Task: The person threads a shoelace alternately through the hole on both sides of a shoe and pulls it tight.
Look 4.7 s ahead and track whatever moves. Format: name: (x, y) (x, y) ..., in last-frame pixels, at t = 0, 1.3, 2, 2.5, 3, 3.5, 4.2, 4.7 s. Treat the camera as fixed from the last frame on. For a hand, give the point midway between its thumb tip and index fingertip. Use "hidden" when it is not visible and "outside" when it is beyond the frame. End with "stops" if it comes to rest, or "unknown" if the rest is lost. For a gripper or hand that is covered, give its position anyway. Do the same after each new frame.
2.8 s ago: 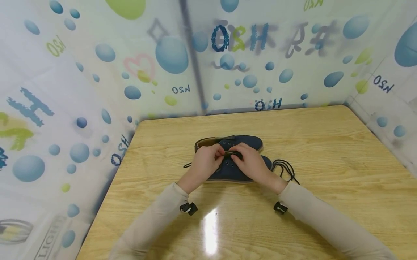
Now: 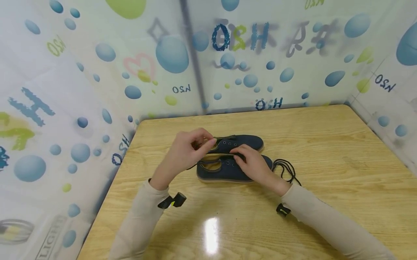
black shoelace: (215, 154) (219, 161) (213, 176) (221, 154) (224, 158) stops
black shoelace: (285, 169) (285, 169) (285, 169) (285, 169) (285, 169) (285, 169) (291, 184) (289, 188)
left hand: (211, 143) (214, 161) (214, 174) (217, 155) (219, 164) (215, 161) (216, 163) (221, 157)
right hand: (228, 154) (236, 158) (233, 162) (233, 163) (240, 161) (240, 168) (265, 174) (265, 184)

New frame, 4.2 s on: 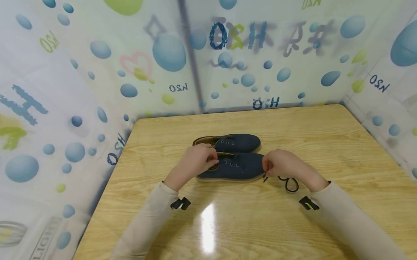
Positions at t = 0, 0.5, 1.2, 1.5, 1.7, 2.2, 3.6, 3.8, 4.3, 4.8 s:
black shoelace: (289, 183) (286, 187) (289, 188) (274, 176) (268, 170) (264, 176) (259, 177) (257, 181) (213, 120) (230, 136)
left hand: (214, 162) (219, 157) (221, 144) (225, 144) (227, 144) (228, 144) (226, 129) (222, 116) (188, 83) (225, 134)
right hand: (263, 173) (262, 183) (259, 175) (247, 150) (240, 130) (232, 142) (231, 144) (231, 144) (232, 143) (228, 136)

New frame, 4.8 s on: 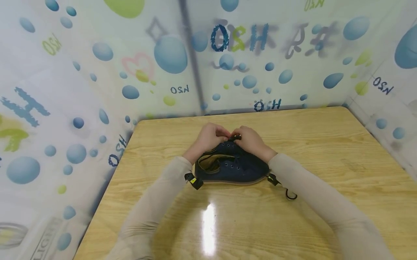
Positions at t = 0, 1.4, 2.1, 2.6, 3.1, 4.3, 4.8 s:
black shoelace: (231, 138) (230, 136) (231, 136) (231, 138) (232, 139) (220, 117) (212, 131)
left hand: (226, 136) (224, 136) (228, 135) (228, 138) (229, 136) (182, 81) (204, 98)

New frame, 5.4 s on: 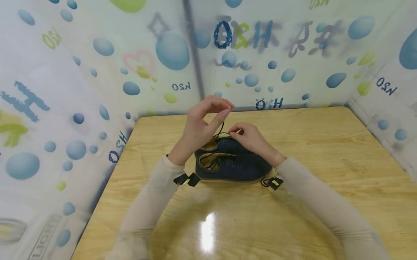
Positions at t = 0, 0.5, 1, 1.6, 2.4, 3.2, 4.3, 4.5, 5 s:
black shoelace: (221, 131) (227, 135) (230, 135) (232, 140) (231, 140) (232, 137) (222, 137) (219, 134) (208, 138)
left hand: (225, 111) (221, 134) (225, 143) (228, 143) (229, 140) (229, 142) (206, 136) (201, 123) (195, 119)
right hand: (226, 132) (228, 143) stops

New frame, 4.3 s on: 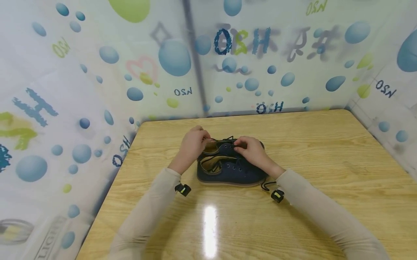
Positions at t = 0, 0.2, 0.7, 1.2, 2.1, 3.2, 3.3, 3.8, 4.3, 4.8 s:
black shoelace: (223, 140) (220, 138) (209, 141) (206, 140) (253, 146) (238, 125) (238, 135) (236, 137) stops
left hand: (207, 139) (202, 127) (196, 122) (187, 126) (219, 143) (217, 129) (222, 136) (220, 143) stops
right hand: (230, 147) (230, 147) (230, 147) (230, 146) (238, 135) (256, 127) (252, 128) (229, 132) (228, 135) (225, 135)

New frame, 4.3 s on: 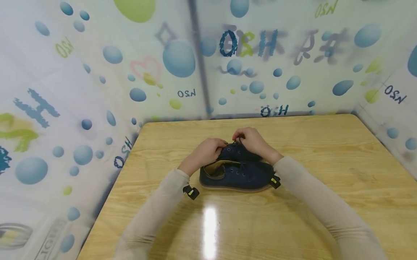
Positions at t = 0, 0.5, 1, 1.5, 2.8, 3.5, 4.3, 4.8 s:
black shoelace: (238, 140) (237, 141) (237, 141) (234, 142) (202, 136) (202, 136) (225, 145) (219, 142)
left hand: (222, 147) (225, 145) (228, 145) (230, 138) (181, 116) (191, 115) (215, 154) (205, 145)

